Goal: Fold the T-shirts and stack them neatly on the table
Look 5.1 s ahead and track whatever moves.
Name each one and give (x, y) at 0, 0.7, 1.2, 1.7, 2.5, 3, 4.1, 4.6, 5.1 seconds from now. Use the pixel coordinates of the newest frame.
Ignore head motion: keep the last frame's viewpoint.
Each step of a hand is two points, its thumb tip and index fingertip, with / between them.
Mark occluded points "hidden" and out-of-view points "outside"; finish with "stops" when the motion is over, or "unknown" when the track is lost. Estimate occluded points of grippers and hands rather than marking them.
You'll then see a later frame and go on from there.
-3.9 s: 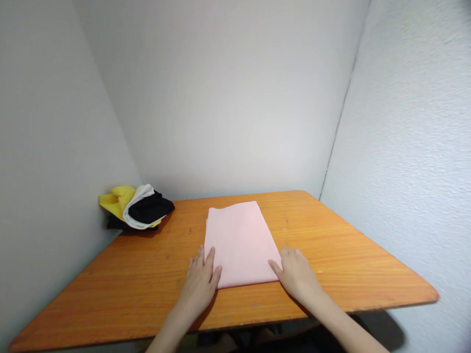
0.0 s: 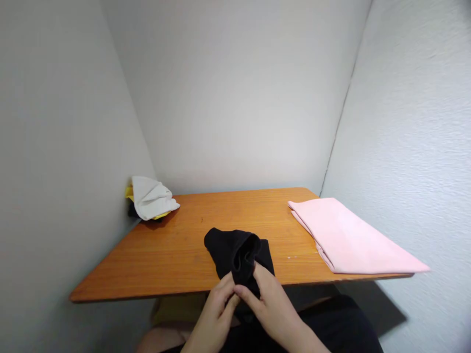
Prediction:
black T-shirt with white logo: (239, 257) (235, 300) (239, 268) (241, 247) (235, 251) (236, 246) (225, 245) (225, 262) (217, 252)
left hand: (242, 292)/(248, 281) (171, 292)/(170, 278) unknown
right hand: (238, 285)/(237, 266) (307, 256)/(295, 249) unknown

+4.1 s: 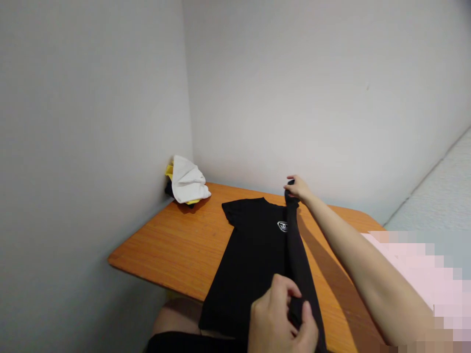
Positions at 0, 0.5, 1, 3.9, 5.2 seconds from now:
black T-shirt with white logo: (263, 265) (254, 275) (253, 268) hidden (470, 285)
right hand: (284, 188)/(287, 179) (225, 197)/(230, 191) (234, 220)/(239, 212) unknown

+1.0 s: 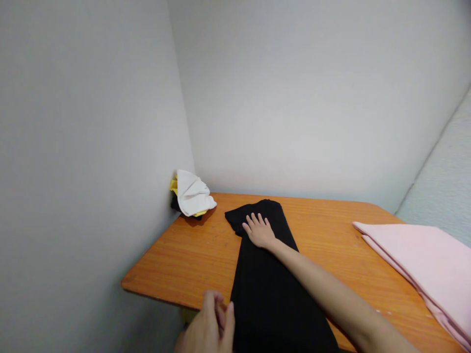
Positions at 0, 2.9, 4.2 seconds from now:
black T-shirt with white logo: (271, 275) hidden outside

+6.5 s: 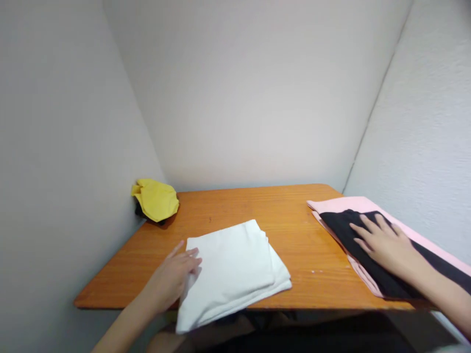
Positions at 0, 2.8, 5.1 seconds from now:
white T-shirt: (232, 273) (247, 257) (234, 262)
left hand: (191, 272)/(205, 274) (205, 194)/(200, 187) (187, 289)/(182, 302)
right hand: (347, 233)/(343, 229) (282, 202)/(278, 188) (209, 187)/(213, 184)

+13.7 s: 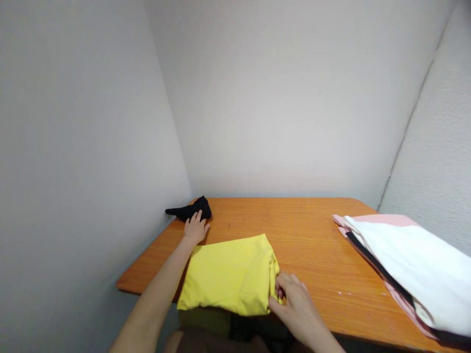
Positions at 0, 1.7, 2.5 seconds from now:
yellow T-shirt: (232, 277) (309, 264) (278, 264)
left hand: (220, 229)/(217, 219) (202, 180)/(196, 169) (214, 209)/(210, 204)

